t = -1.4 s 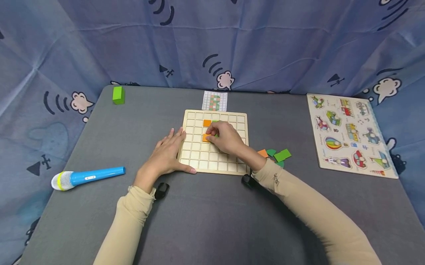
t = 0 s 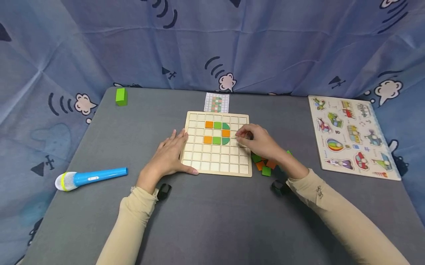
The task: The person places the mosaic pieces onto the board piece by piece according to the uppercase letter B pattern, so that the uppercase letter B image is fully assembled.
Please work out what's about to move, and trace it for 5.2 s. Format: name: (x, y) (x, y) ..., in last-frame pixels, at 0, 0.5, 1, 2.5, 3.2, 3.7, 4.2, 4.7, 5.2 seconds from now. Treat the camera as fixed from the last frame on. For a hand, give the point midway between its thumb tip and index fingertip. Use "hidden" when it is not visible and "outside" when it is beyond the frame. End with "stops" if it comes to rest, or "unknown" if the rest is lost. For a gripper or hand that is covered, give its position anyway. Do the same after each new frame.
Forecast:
light green square tile: (256, 158) (256, 158) (256, 158) (255, 151) (226, 135) (210, 132) stops
right hand: (243, 138) (271, 149) (271, 156) (262, 152) (235, 133) (219, 131) (217, 130) (236, 128) (259, 144)

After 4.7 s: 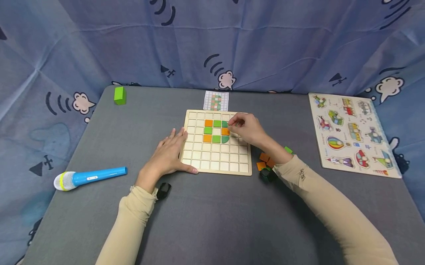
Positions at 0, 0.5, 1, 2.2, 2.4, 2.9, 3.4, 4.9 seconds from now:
light green square tile: (266, 171) (266, 171) (266, 171) (264, 173) (266, 172) (258, 154) (225, 143) (207, 147)
right hand: (236, 127) (259, 142) (266, 157) (271, 175) (273, 173) (264, 156) (233, 142) (225, 148)

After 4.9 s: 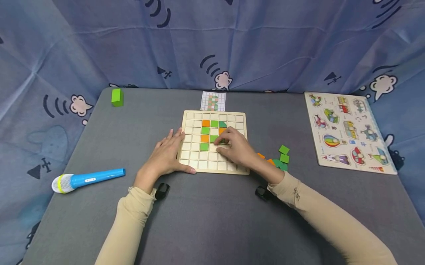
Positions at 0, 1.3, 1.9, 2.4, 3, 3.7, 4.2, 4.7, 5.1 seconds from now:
orange square tile: (271, 161) (271, 161) (271, 161) (265, 166) (264, 158) (235, 145) (215, 145) stops
light green square tile: (284, 149) (284, 149) (282, 152) (275, 158) (267, 154) stops
right hand: (223, 148) (279, 153) (281, 157) (272, 163) (270, 159) (242, 144) (223, 144) (223, 143) (239, 140)

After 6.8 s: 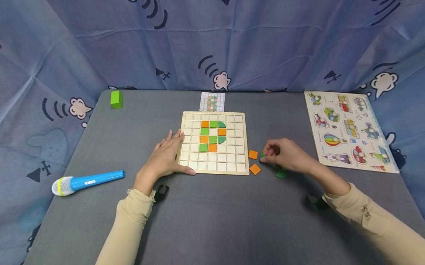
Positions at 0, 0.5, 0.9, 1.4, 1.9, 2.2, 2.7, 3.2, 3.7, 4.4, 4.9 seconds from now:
dark green quarter-circle tile: (263, 156) (241, 149) (229, 149) (221, 148) stops
light green square tile: (265, 154) (265, 154) (265, 154) (265, 154) (265, 154) (265, 154) (265, 154) (265, 154) (265, 154) (253, 152) (237, 152)
right hand: (269, 159) (250, 149) (237, 148) (229, 147) (230, 149) (235, 151) (256, 150) (273, 151) (272, 155) (260, 150) (243, 151)

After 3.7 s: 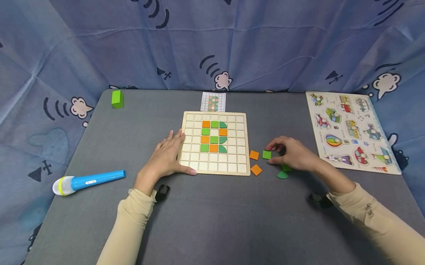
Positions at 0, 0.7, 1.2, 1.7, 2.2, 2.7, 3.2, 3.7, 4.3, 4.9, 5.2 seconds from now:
light green square tile: (267, 155) (254, 152) (239, 153) (228, 155) (222, 157) stops
dark green quarter-circle tile: (282, 175) (282, 175) hidden hidden hidden hidden hidden hidden (281, 174) (278, 171) (264, 166)
right hand: (273, 156) (261, 150) (245, 152) (233, 154) (229, 155) (232, 155) (249, 156) (262, 159) (283, 173) (282, 173) (265, 168)

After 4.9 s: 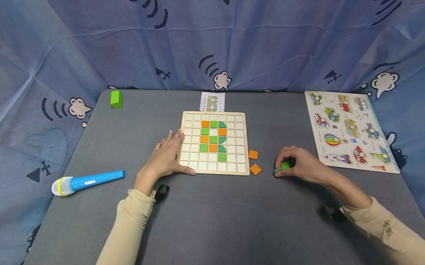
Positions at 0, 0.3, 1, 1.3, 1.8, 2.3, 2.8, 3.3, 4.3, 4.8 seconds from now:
dark green quarter-circle tile: (278, 171) (264, 166) (241, 165) (231, 167) (222, 166) stops
right hand: (281, 173) (264, 168) (245, 165) (239, 167) (231, 164) (230, 165) (238, 158) (263, 160) (262, 164) (254, 157)

